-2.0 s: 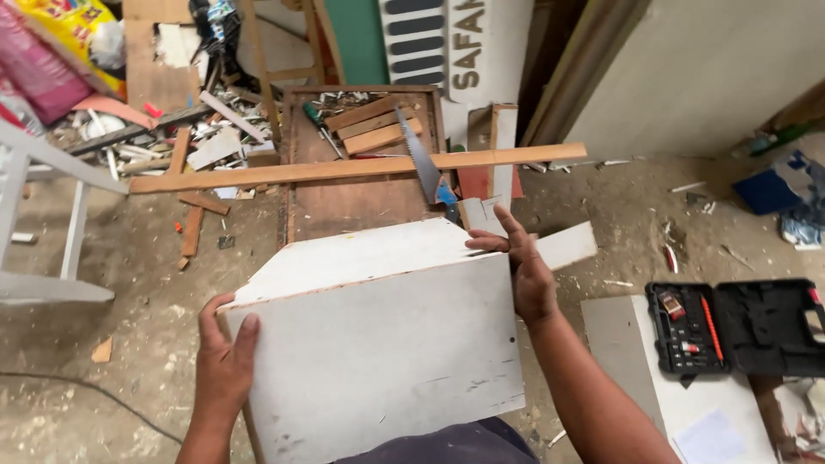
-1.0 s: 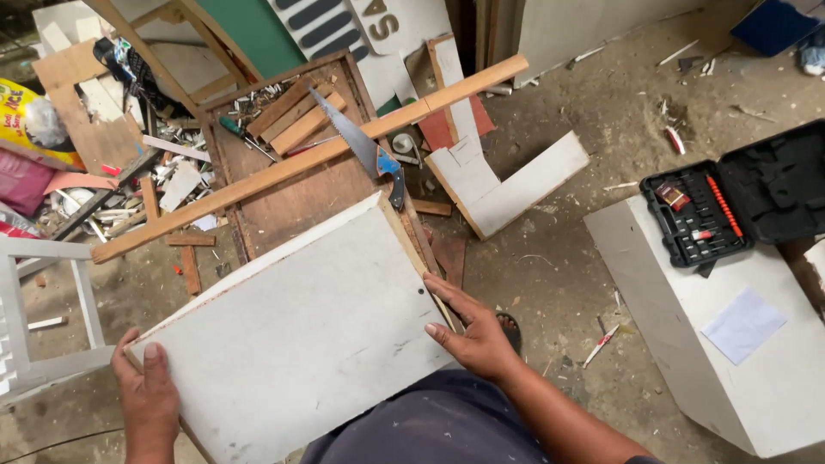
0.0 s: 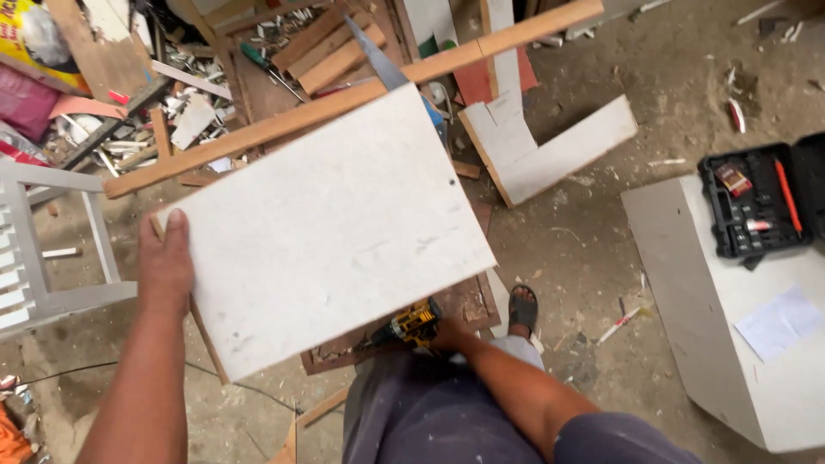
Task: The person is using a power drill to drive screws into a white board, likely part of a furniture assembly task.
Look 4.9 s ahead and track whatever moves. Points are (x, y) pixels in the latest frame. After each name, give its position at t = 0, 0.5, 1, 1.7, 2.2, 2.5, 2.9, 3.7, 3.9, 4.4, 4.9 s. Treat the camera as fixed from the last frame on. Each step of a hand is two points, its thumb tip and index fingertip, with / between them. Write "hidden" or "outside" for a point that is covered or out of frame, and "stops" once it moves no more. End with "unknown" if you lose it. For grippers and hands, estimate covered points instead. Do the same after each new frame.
white laminated wooden box: (322, 232) (333, 256) (328, 263) (329, 293) (328, 321) (328, 325) (327, 324) stops
yellow and black cordless drill: (410, 326) (412, 340) (637, 379) (654, 358) (626, 392) (613, 395) (621, 394) (621, 369) (627, 366) (635, 374) (637, 383)
small dark screw: (452, 182) (452, 182) (452, 182) (452, 182) (452, 182) (452, 182) (452, 182) (480, 290) (484, 282) (487, 281) (439, 159)
left hand: (173, 209)/(166, 211) (175, 232)/(172, 230) (179, 243)/(174, 240) (184, 267)/(176, 260) (186, 312)/(170, 296) (188, 322)/(168, 306) (191, 326)/(169, 311) (193, 323)/(175, 311) (193, 318)/(175, 307) stops
right hand: (421, 349)/(430, 331) (409, 350)/(412, 335) (584, 401)/(568, 368) (609, 347)/(580, 346) (582, 403)/(575, 378) (571, 407)/(566, 380) (579, 408)/(587, 418) (590, 398)/(572, 350) (599, 393)/(588, 355) (612, 403)/(597, 362) (612, 408)/(595, 361)

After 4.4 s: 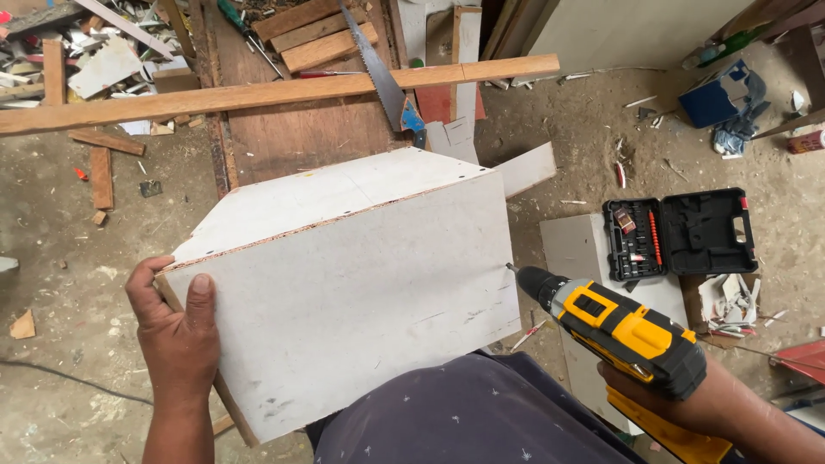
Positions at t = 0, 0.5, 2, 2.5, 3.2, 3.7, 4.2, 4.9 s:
white laminated wooden box: (346, 290) (348, 292) (333, 200) (327, 189) (340, 180) (330, 176) (327, 175) (323, 183)
yellow and black cordless drill: (624, 345) (628, 350) (526, 220) (514, 214) (523, 222) (512, 218) stops
small dark screw: (509, 266) (480, 153) (480, 153) (480, 153) hidden hidden hidden hidden
left hand: (201, 278)/(167, 265) (199, 277)/(167, 264) (175, 135)/(142, 133) (467, 162)/(474, 137) (465, 149)/(461, 150) (471, 148)/(460, 156) (463, 146)/(456, 158) (469, 150)/(458, 163)
right hand: (604, 370)/(593, 338) (607, 373)/(595, 335) (476, 219)/(499, 221) (474, 205)/(491, 201) (478, 202)/(490, 210) (471, 207)/(481, 202) (467, 208)/(475, 206) (470, 213)/(480, 211)

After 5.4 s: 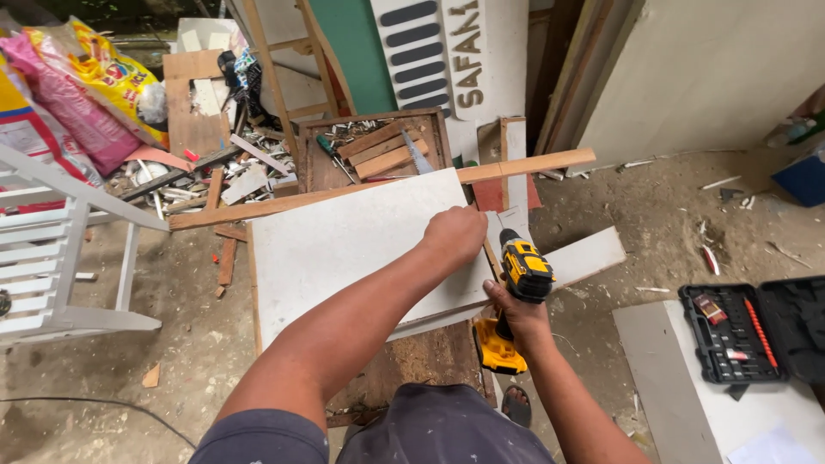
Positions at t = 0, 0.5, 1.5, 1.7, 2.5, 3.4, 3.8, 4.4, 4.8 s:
white laminated wooden box: (361, 258) (363, 261) (368, 272) (365, 295) (355, 314) (365, 309) stops
yellow and black cordless drill: (518, 286) (520, 286) (517, 290) (518, 325) (535, 326) (509, 287) stops
left hand: (473, 225)/(467, 238) (449, 194)/(453, 202) (247, 299)/(260, 301) (245, 313)/(258, 315) (215, 317)/(220, 338) (228, 333)/(236, 349) (225, 335)/(234, 345) (231, 330)/(237, 339) (241, 329)/(240, 326)
right hand: (482, 282)/(497, 280) (482, 281)/(498, 277) (484, 291)/(492, 284) (486, 339)/(494, 315) (511, 326)/(512, 313) (480, 291)/(484, 279) (479, 292)/(483, 285) (479, 292)/(485, 285) (479, 291)/(484, 291)

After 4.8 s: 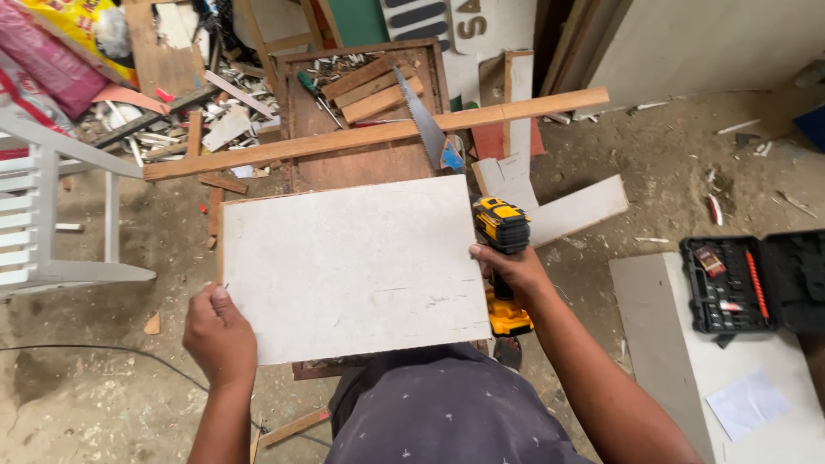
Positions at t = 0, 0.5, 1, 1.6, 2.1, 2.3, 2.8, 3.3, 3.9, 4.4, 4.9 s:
small dark screw: (227, 286) (234, 280) (236, 283) (243, 282) (244, 282) (243, 281) (237, 282) (240, 284) hidden hidden hidden
left hand: (217, 293)/(216, 288) (224, 287)/(226, 291) (225, 289)/(225, 293) (234, 289)/(233, 298) (236, 289)/(234, 297) (233, 288)/(233, 295) (233, 289)/(228, 298) (235, 292)/(228, 296) (205, 291)/(214, 297) (206, 286)/(216, 295) (201, 284)/(212, 291)

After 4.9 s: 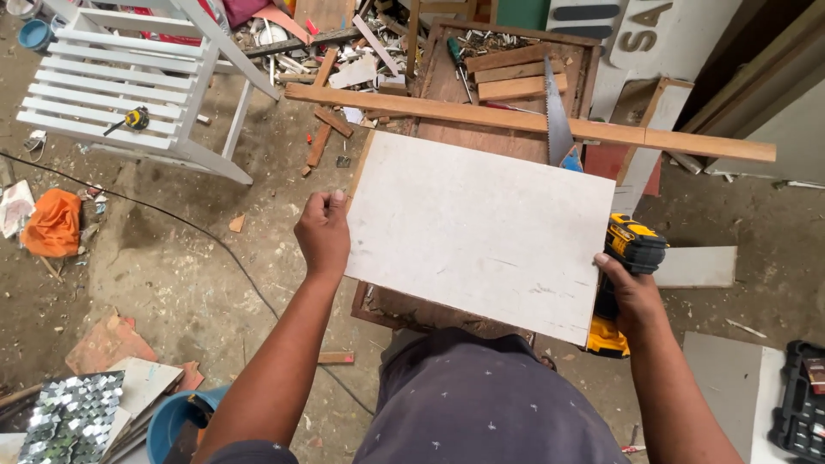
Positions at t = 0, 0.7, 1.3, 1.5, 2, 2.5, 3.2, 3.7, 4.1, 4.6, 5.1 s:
white laminated wooden box: (477, 235) (469, 231) (462, 233) stops
yellow and black cordless drill: (628, 266) (628, 266) (620, 266) (614, 265) (612, 261) (608, 263) (612, 262) stops
small dark screw: hidden (399, 200) hidden hidden hidden hidden hidden hidden (610, 248) (607, 243) (602, 247)
left hand: (336, 193)/(340, 204) (398, 206)/(394, 208) (554, 250)/(554, 244) (573, 224)/(579, 210) (595, 174)/(587, 170) (612, 192)/(596, 183) (607, 192)/(598, 189) (591, 200)/(615, 177) (607, 248)/(606, 246) (606, 241)/(605, 241) (602, 245)/(599, 251)
right hand: (582, 248)/(597, 241) (592, 246)/(598, 262) (587, 252)/(593, 271) (585, 252)/(591, 269) stops

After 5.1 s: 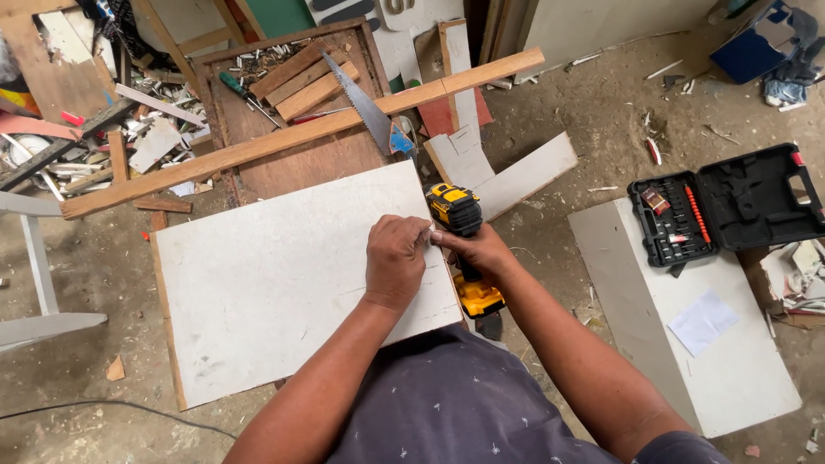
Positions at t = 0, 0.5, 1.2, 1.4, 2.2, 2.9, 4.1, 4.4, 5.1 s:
yellow and black cordless drill: (459, 232) (458, 233) (509, 235) (555, 236) (553, 228) (522, 207) (476, 207) (471, 206) (467, 201)
left hand: (429, 228)/(430, 234) (427, 228)/(429, 237) (433, 235)/(435, 236) (432, 238)/(431, 220) (431, 237)/(427, 215) (431, 239)/(426, 218) (433, 238)/(431, 238) (430, 237)/(425, 226) (429, 240)/(422, 215)
right hand: (427, 234)/(439, 239) (428, 235)/(443, 243) (472, 247)/(485, 249) (514, 259)/(528, 263) (519, 253)/(547, 278) (517, 249)/(549, 253) (501, 243)/(516, 228) (496, 228)/(511, 218) (492, 223)/(508, 217)

